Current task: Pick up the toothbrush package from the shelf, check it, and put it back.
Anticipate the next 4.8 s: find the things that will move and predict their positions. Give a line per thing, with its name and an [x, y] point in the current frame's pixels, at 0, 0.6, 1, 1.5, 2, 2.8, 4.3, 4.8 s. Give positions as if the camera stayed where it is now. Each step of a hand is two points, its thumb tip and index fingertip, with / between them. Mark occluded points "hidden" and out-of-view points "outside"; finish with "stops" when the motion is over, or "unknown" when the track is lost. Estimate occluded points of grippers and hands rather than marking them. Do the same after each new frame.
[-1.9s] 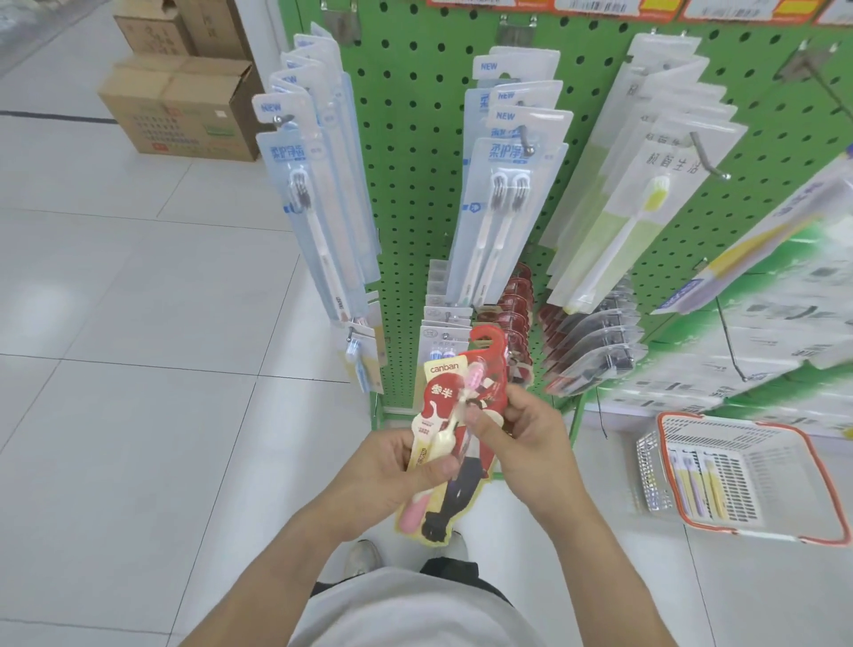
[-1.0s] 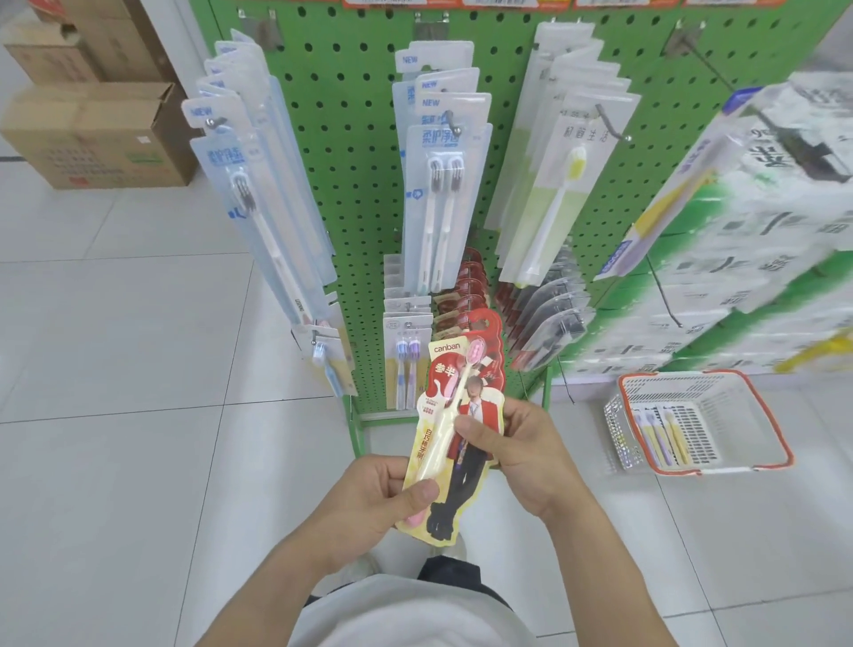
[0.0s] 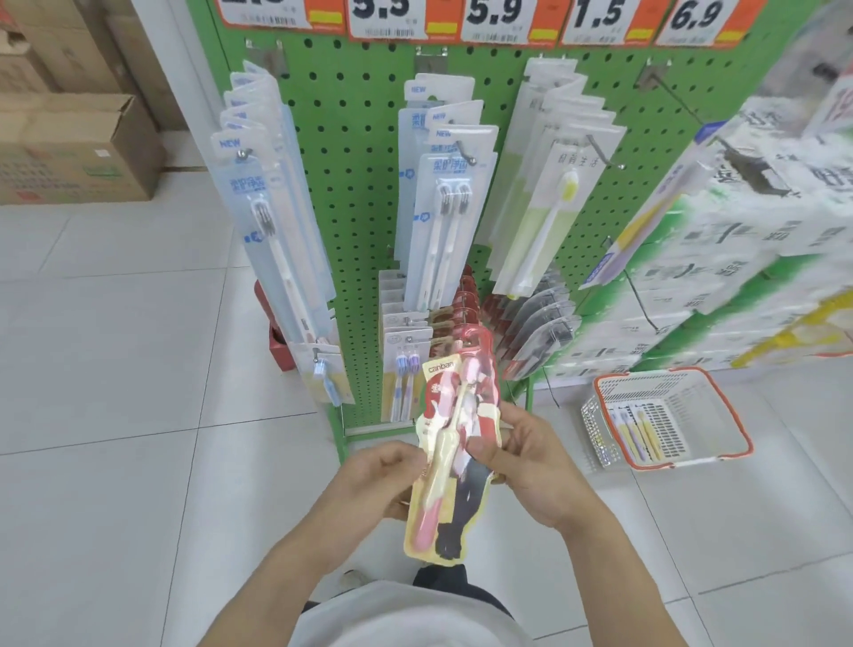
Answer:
red and yellow pink-toothbrush package: [454, 447] [444, 490] [513, 464] [582, 442] [588, 433] [571, 410] [518, 410] [495, 414]
left hand: [437, 455]/[439, 477] [430, 478]/[451, 505] [484, 431]/[506, 441] [557, 425]/[554, 417] [535, 414]/[555, 413] [520, 390]/[535, 387] [481, 384]/[483, 367] [457, 384]/[459, 363]
right hand: [466, 440]/[460, 407] [485, 421]/[452, 408] [526, 393]/[516, 400] [607, 357]/[582, 388] [600, 349]/[579, 380] [555, 414]/[545, 382] [518, 402]/[516, 387] [497, 386]/[486, 376]

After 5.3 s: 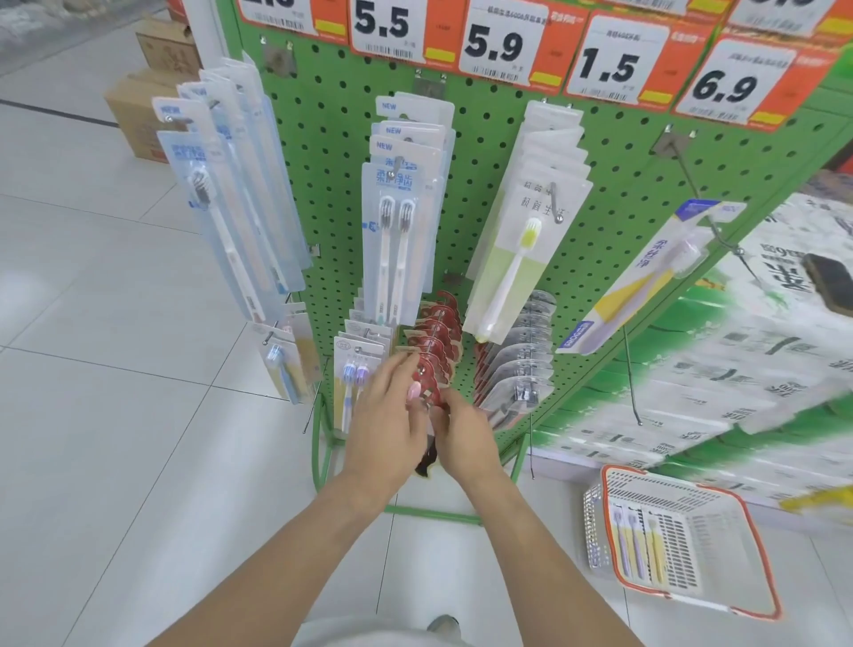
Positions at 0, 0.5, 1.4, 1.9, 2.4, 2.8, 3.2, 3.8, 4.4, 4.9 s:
red and yellow pink-toothbrush package: hidden [438, 360] [454, 410] [473, 441] [457, 504] [441, 489] [455, 467] [463, 461] [459, 453] [432, 479]
left hand: [412, 390]/[415, 352] [426, 405]/[422, 349] [435, 403]/[429, 353] [438, 416]/[448, 391] [449, 444]/[435, 458] [446, 462]/[439, 466] [431, 478]/[441, 487] [435, 502]/[445, 485] [428, 476]/[421, 418] [406, 462]/[421, 435]
right hand: [438, 409]/[433, 407] [442, 364]/[440, 360] [466, 371]/[472, 384] [495, 418]/[502, 432] [477, 430]/[469, 431] [464, 444]/[461, 432] [473, 446]/[474, 424] [468, 478]/[468, 456] [457, 475]/[472, 436] [456, 461]/[466, 418]

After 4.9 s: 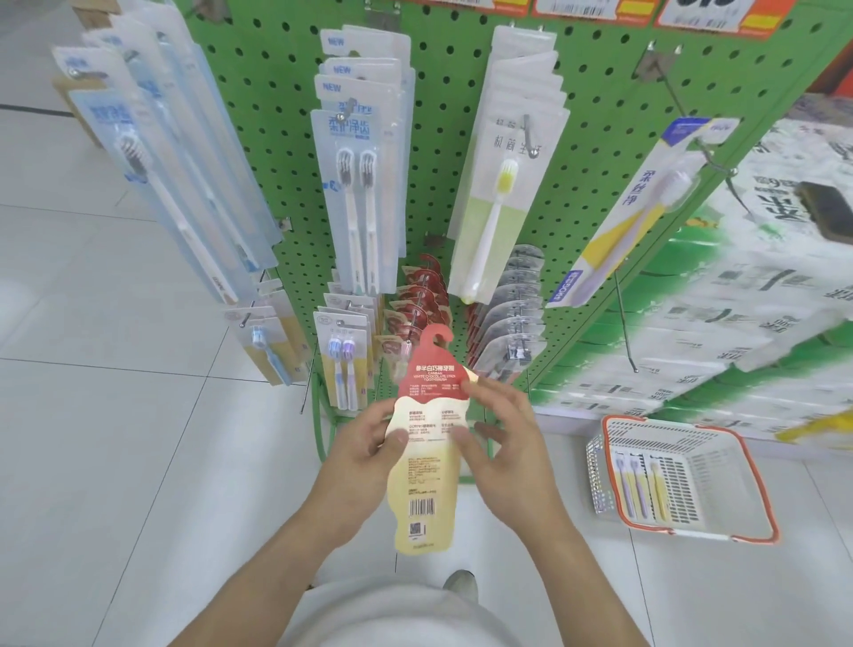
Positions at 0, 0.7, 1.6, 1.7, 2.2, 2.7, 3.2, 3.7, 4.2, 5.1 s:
red and yellow pink-toothbrush package: [428, 447] [437, 478] [416, 450] [415, 451] [402, 473] [416, 464] [410, 449] [406, 444] [414, 417] [423, 355]
left hand: [400, 432]/[413, 404] [410, 456]/[424, 427] [391, 467]/[385, 428] [394, 466]/[387, 429] [384, 410]/[353, 372] [364, 426]/[345, 424] [382, 404]/[352, 401] [382, 408]/[394, 391] [396, 384]/[402, 347] [414, 367]/[410, 308]
right hand: [451, 427]/[457, 383] [460, 430]/[469, 385] [450, 486]/[438, 460] [449, 490]/[437, 465] [463, 479]/[437, 469] [491, 450]/[497, 434] [458, 467]/[454, 453] [428, 443]/[439, 409] [434, 366]/[427, 356] [429, 356]/[424, 350]

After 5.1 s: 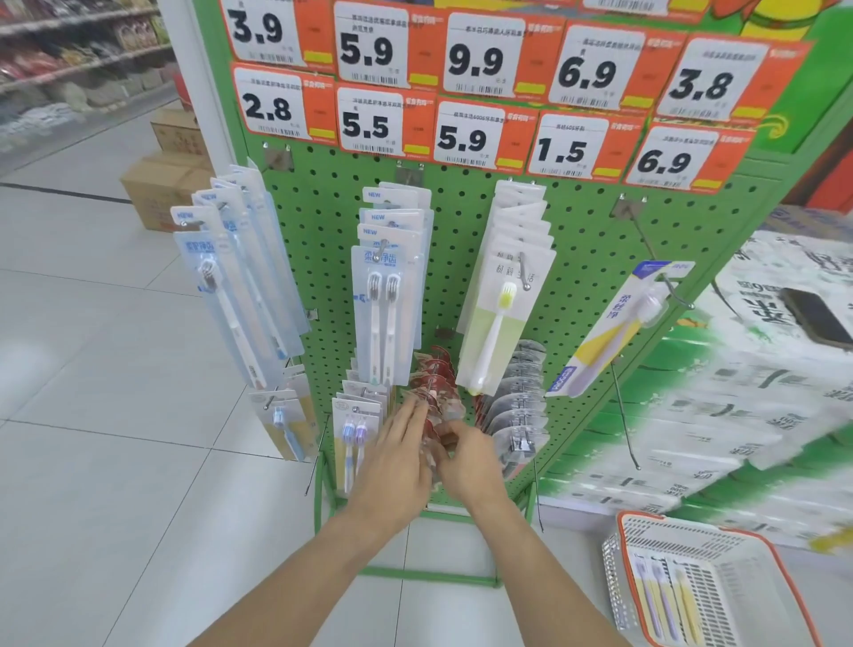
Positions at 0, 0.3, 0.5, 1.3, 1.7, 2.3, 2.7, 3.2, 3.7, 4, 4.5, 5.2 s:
red and yellow pink-toothbrush package: [432, 443] [434, 442] [431, 443] [421, 470] [422, 475] [429, 464] [411, 473] stops
red and yellow pink-toothbrush package: hidden hidden hidden [439, 420] [447, 431] [467, 487] [465, 517] [435, 580] [451, 561] [451, 547] [453, 511] [450, 504]
left hand: [422, 453]/[421, 396] [429, 454]/[425, 394] [424, 452]/[424, 391] [417, 431]/[432, 400] [420, 430]/[428, 409] [420, 442]/[422, 398] [430, 513]/[415, 468] [418, 526]/[432, 525] [440, 555]/[452, 567] [431, 554]/[446, 577] [420, 552]/[441, 570] [423, 571]/[433, 562]
right hand: [437, 442]/[432, 436] [444, 402]/[434, 409] [433, 400]/[422, 407] [443, 388]/[442, 384] [469, 404]/[459, 407] [490, 442]/[480, 442] [493, 453]/[484, 460] [454, 484]/[448, 480] [462, 512]/[457, 498] [471, 511]/[465, 483] [465, 531]/[471, 493] [455, 568]/[456, 515]

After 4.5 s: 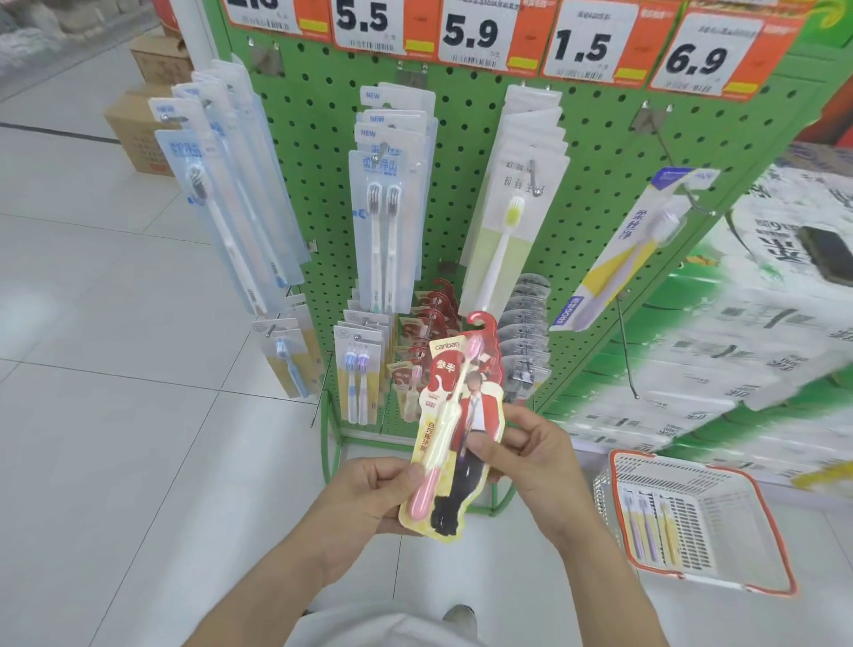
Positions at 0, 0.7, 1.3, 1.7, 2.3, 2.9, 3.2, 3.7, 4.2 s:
red and yellow pink-toothbrush package: [453, 430] [450, 423] [470, 422] [471, 447] [456, 463] [461, 471] [452, 462] [446, 464] [444, 485]
left hand: [421, 464]/[440, 483] [423, 481]/[434, 477] [435, 482]/[447, 473] [442, 473]/[410, 404] [448, 487]/[452, 469] [457, 486]/[462, 469] [444, 472]/[452, 461] [437, 469]/[434, 450] [448, 423]/[428, 434]
right hand: [464, 446]/[471, 414] [454, 478]/[456, 433] [470, 424]/[491, 400] [485, 446]/[477, 421] [473, 427]/[499, 372] [489, 422]/[500, 378] [460, 457]/[490, 376] [465, 467]/[464, 417] [464, 489]/[448, 448]

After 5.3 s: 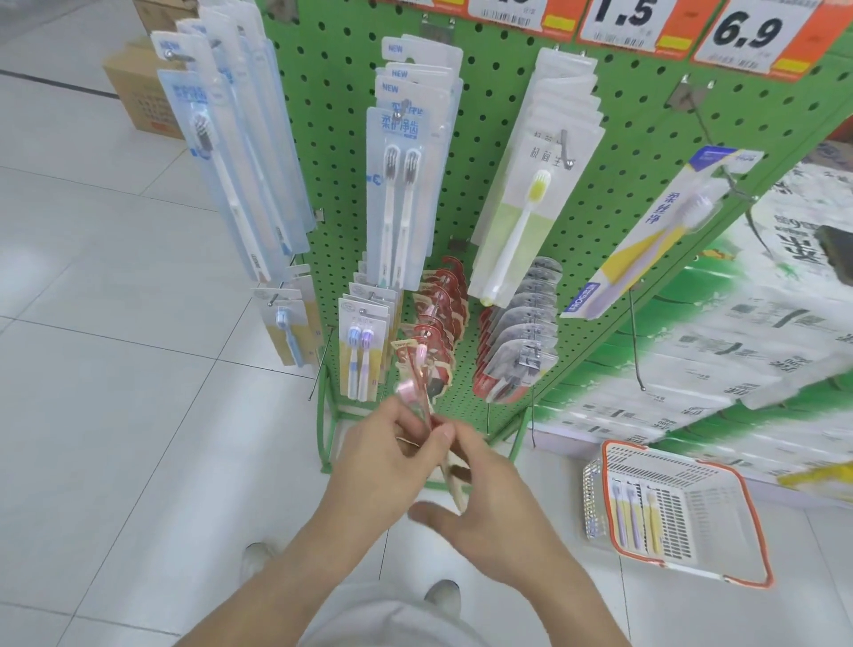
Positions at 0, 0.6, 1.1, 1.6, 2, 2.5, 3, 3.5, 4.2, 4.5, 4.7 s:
red and yellow pink-toothbrush package: [432, 424] [432, 428] [426, 410] [433, 372] [430, 368] [429, 359] [428, 366] [441, 361] [431, 346] [425, 353] [425, 353]
red and yellow pink-toothbrush package: hidden hidden hidden hidden hidden [445, 315] [445, 326] [459, 340] [453, 394] [445, 413] [417, 434]
left hand: [450, 428]/[427, 437] [433, 390]/[421, 334] [429, 384]/[428, 341] [422, 331]/[431, 292] [426, 329]/[432, 300] [423, 332]/[433, 307] [425, 330]/[433, 308] [445, 334]/[441, 299] [428, 333]/[431, 295] [419, 393]/[422, 355] [441, 405]/[422, 375]
right hand: [404, 510]/[420, 433] [434, 422]/[437, 417] [431, 412]/[429, 408] [427, 378]/[428, 379] [463, 344]/[453, 332] [449, 308]/[450, 297] [452, 314]/[451, 303] [469, 338]/[470, 328] [472, 377]/[472, 373] [467, 392]/[469, 389] [457, 385]/[456, 387]

